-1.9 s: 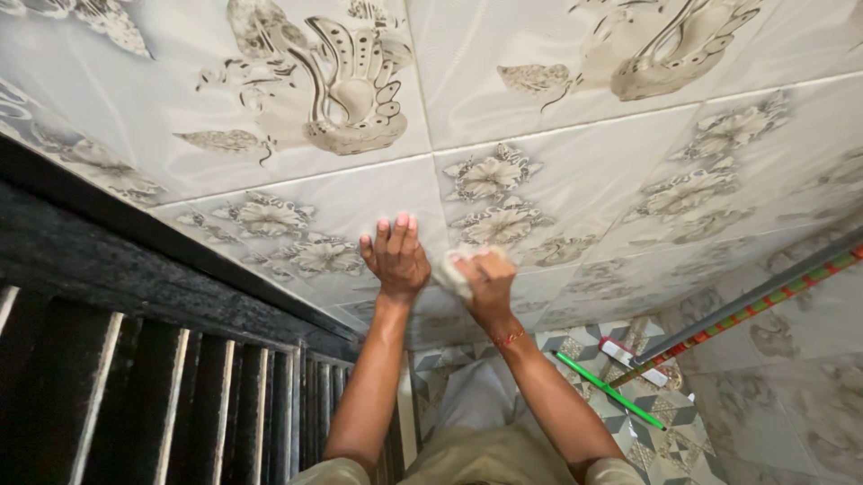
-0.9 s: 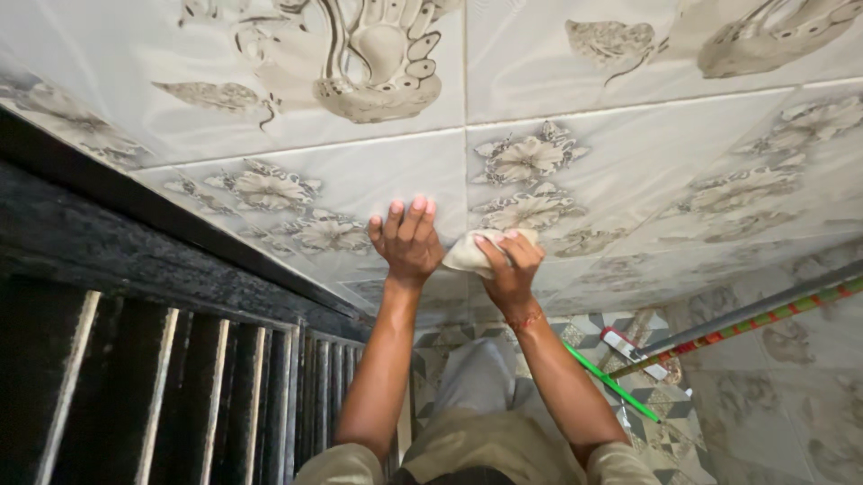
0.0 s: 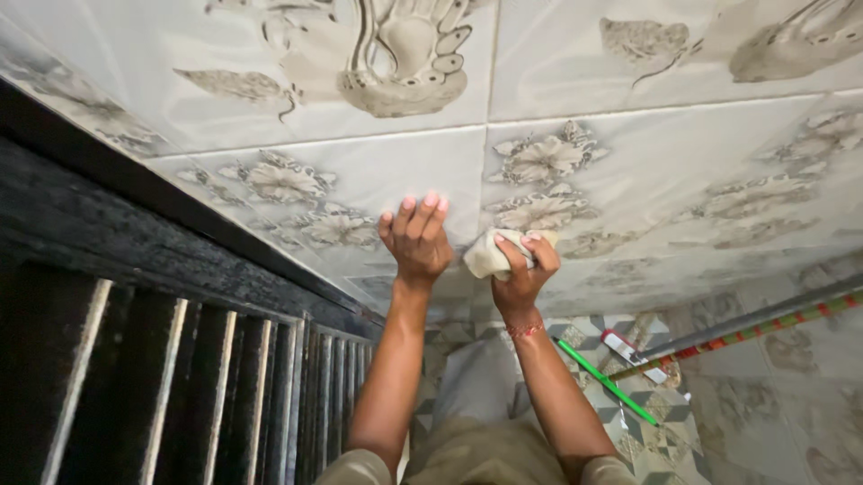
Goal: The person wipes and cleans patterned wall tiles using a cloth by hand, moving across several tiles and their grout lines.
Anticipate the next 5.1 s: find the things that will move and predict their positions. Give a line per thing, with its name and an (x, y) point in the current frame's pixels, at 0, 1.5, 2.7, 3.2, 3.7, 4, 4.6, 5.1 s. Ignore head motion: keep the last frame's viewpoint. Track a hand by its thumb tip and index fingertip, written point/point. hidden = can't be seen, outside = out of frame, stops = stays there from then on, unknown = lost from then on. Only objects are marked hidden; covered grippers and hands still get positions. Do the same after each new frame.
off-white cleaning cloth: (499, 252) (531, 263) (581, 247) (643, 241) (607, 245) (653, 232) (705, 237) (668, 248)
left hand: (435, 217)/(444, 204) (500, 217)/(511, 204) (528, 221)/(535, 214) (568, 227)/(581, 221) (564, 226)/(577, 217) (567, 228)/(581, 218) stops
right hand: (488, 253)/(495, 245) (526, 262)/(541, 257) (567, 240)/(607, 237) (639, 227)/(678, 229) (601, 235)/(614, 230) (646, 226)/(684, 215) (680, 229)/(707, 220) (651, 243)/(667, 234)

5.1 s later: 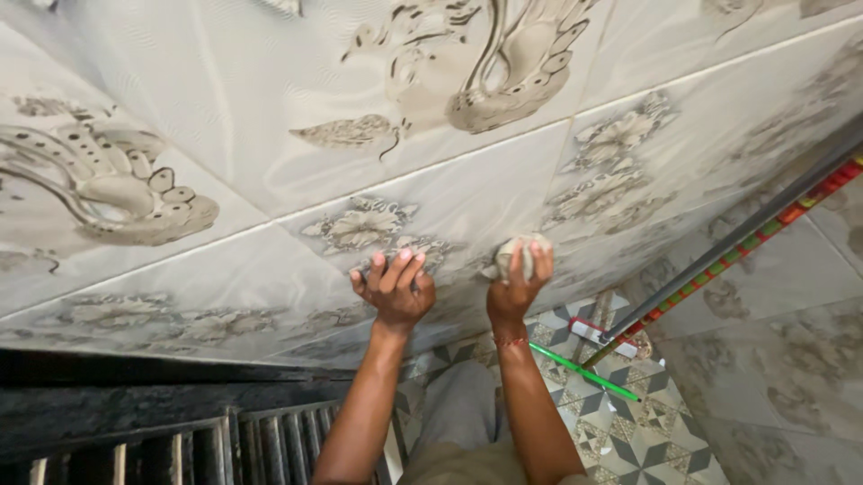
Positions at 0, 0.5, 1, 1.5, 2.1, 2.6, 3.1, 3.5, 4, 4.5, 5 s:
off-white cleaning cloth: (518, 256) (511, 251) (514, 245) (512, 261) (490, 269) (448, 263) (433, 224) (441, 223) (439, 230) (431, 235) (427, 217)
left hand: (421, 269)/(420, 256) (430, 268)/(431, 254) (423, 269)/(426, 257) (418, 270)/(423, 258) (408, 271)/(411, 254) (372, 268)/(368, 251) (345, 228)/(354, 205) (355, 222)/(363, 195) (357, 227)/(366, 199) (349, 230)/(356, 199) (346, 226)/(353, 195)
right hand: (504, 254)/(510, 244) (502, 251)/(518, 236) (506, 242)/(526, 226) (505, 260)/(515, 242) (478, 260)/(512, 246) (441, 264)/(477, 249) (429, 233)/(464, 220) (444, 220)/(478, 221) (435, 221)/(473, 228) (428, 231)/(460, 229) (417, 218)/(456, 215)

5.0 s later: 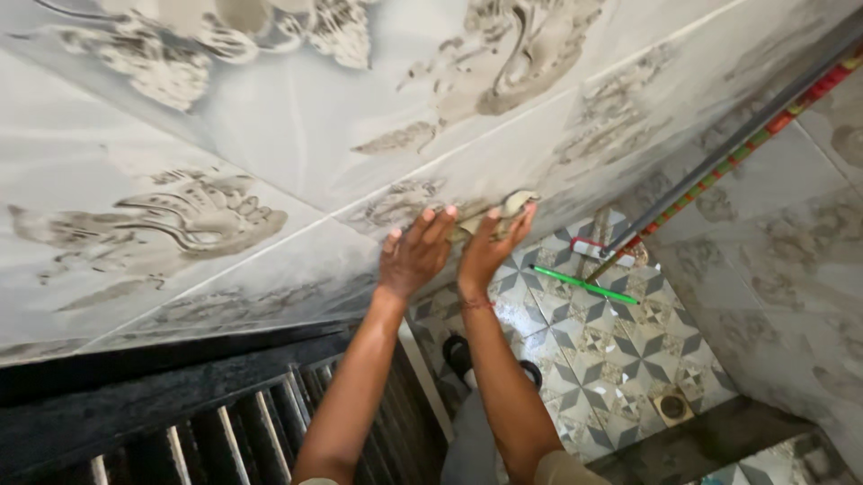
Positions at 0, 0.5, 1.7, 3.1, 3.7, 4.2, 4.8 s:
off-white cleaning cloth: (504, 212) (519, 213) (494, 221) (478, 236) (487, 217) (457, 215) (502, 191)
left hand: (444, 232)/(452, 208) (445, 235)/(457, 210) (439, 241)/(451, 217) (390, 256)/(390, 235) (383, 242)/(384, 221) (397, 231)/(400, 209) (395, 235)/(403, 212)
right hand: (500, 216)/(528, 206) (508, 219)/(545, 205) (501, 223)/(524, 218) (474, 233)/(491, 225) (472, 227)/(513, 210) (433, 225)/(477, 199) (491, 200)/(537, 171)

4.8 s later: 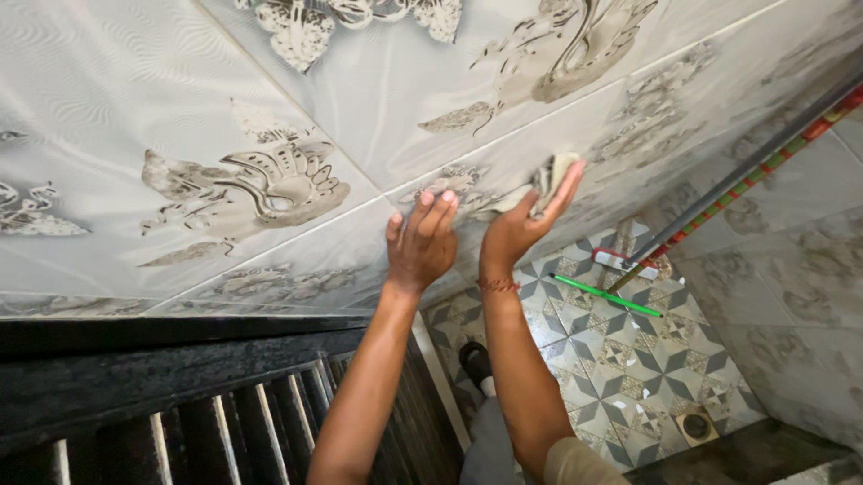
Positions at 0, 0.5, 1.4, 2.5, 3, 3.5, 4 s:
off-white cleaning cloth: (545, 183) (516, 194) (561, 195) (514, 173) (479, 196) (520, 192) (486, 187)
left hand: (444, 220)/(455, 199) (457, 261)/(440, 205) (501, 226)/(513, 209) (446, 235)/(465, 223) (448, 243)/(457, 235) (444, 244)/(459, 243) (449, 242)/(463, 239)
right hand: (534, 192)/(578, 167) (507, 205)/(545, 172) (550, 203)/(585, 176) (499, 175)/(537, 153) (451, 211)/(493, 189) (512, 198)/(552, 172) (467, 201)/(498, 170)

